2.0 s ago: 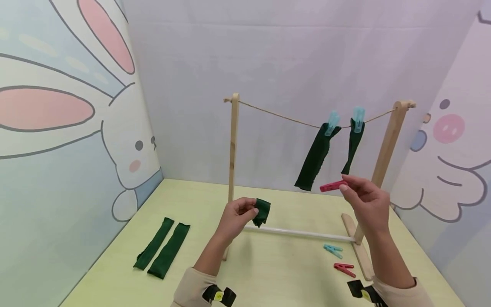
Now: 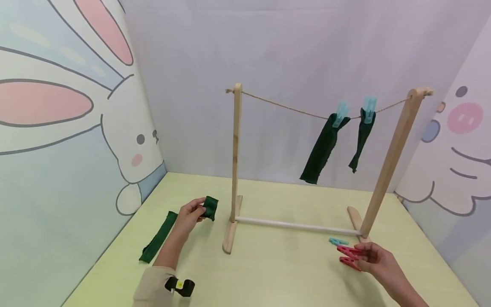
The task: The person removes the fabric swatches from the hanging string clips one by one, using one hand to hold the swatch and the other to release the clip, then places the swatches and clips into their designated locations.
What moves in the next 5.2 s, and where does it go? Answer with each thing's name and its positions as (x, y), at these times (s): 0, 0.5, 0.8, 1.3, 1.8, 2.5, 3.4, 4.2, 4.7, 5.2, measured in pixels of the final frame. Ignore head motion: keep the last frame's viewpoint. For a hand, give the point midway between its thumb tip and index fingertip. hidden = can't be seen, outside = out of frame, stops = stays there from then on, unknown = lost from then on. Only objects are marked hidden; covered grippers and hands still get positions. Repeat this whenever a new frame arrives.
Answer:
green fabric swatch: (210, 208) (204, 218) (202, 226) (201, 236) (197, 243) (194, 247) (193, 252) stops
red clothespin: (350, 252) (351, 262) (351, 265) (353, 269) (353, 271) (360, 280) (363, 284) stops
left hand: (204, 206) (198, 218) (193, 231) (191, 249) (183, 263) (175, 272) (182, 252) (205, 221) (226, 207) (258, 201)
right hand: (359, 260) (362, 273) (359, 275) (361, 279) (362, 280) (371, 288) (390, 254) (383, 204) (378, 169) (374, 143)

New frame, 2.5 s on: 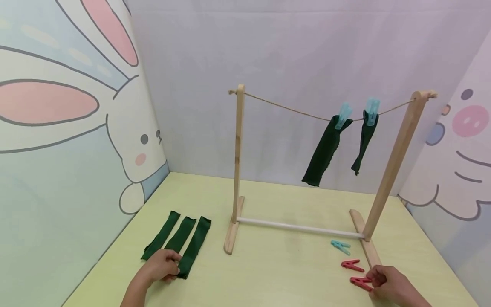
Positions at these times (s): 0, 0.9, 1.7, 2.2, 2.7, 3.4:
left hand: (176, 271) (184, 251) (206, 220) (228, 207) (260, 201) (287, 184)
right hand: (372, 291) (392, 257) (385, 206) (380, 172) (376, 145) (369, 119)

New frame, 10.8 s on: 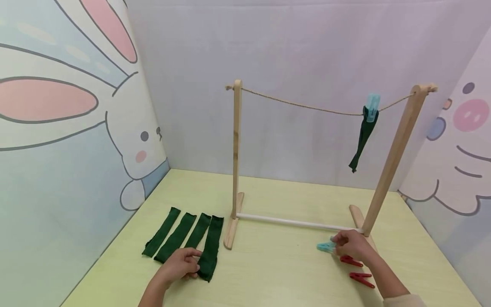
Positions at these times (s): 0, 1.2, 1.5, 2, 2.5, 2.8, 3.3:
green fabric swatch: (211, 248) (202, 260) stops
left hand: (199, 266) (204, 256) (218, 243) (240, 228) (269, 217) (290, 214) (319, 200)
right hand: (338, 251) (340, 236) (348, 222) (368, 198) (384, 169) (394, 147) (400, 116)

